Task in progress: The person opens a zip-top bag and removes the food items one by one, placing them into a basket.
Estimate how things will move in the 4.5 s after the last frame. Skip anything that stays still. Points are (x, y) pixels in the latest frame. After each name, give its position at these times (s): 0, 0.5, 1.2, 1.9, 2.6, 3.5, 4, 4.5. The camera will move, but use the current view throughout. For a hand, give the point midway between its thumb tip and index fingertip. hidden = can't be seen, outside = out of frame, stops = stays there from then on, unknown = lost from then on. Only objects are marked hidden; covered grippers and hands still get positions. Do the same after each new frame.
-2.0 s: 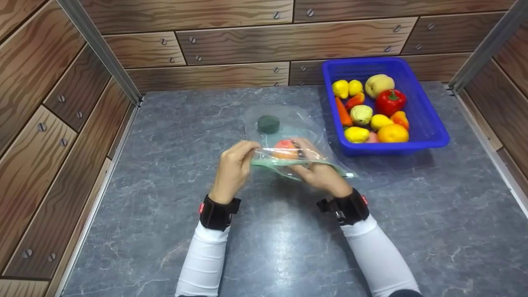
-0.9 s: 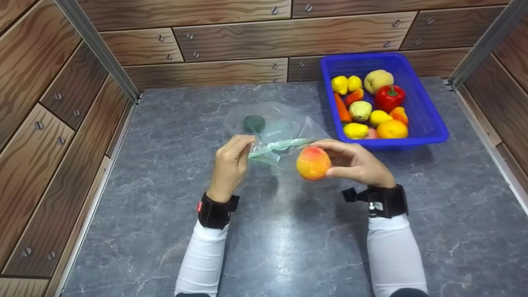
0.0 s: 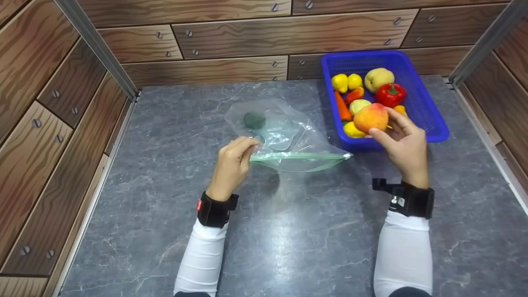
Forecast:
left hand: (266, 149) (266, 149) (267, 149) (267, 149) (269, 151) (273, 153) (274, 154) (277, 155)
right hand: (380, 124) (389, 123) (389, 122) (335, 166) (305, 164) (296, 145) unknown

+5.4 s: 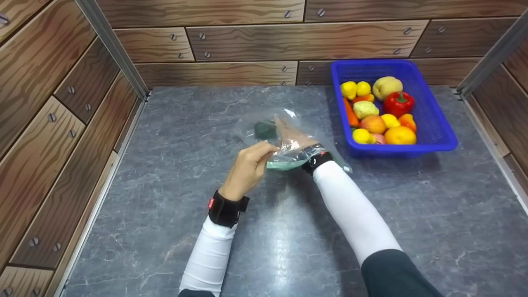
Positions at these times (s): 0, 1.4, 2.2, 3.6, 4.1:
clear zip-top bag with green seal: (289, 140) (290, 140) (294, 139) (297, 142) (304, 141)
dark green avocado: (265, 130) (275, 139) (281, 139) (294, 147) (298, 155)
right hand: (278, 138) (280, 144) (286, 147) (306, 158) (307, 159)

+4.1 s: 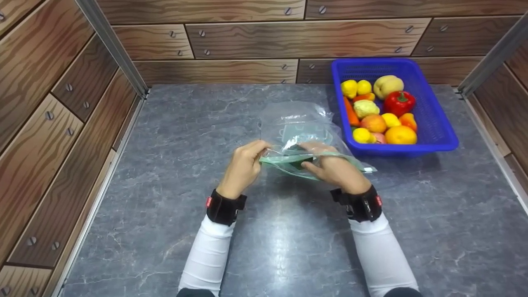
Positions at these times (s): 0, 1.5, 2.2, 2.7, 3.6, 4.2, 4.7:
dark green avocado: (299, 156) (307, 167) (327, 160) (355, 122) (367, 114) (360, 118) (360, 118)
right hand: (307, 159) (316, 170) (340, 162) (367, 128) (378, 119) (369, 126) (356, 132)

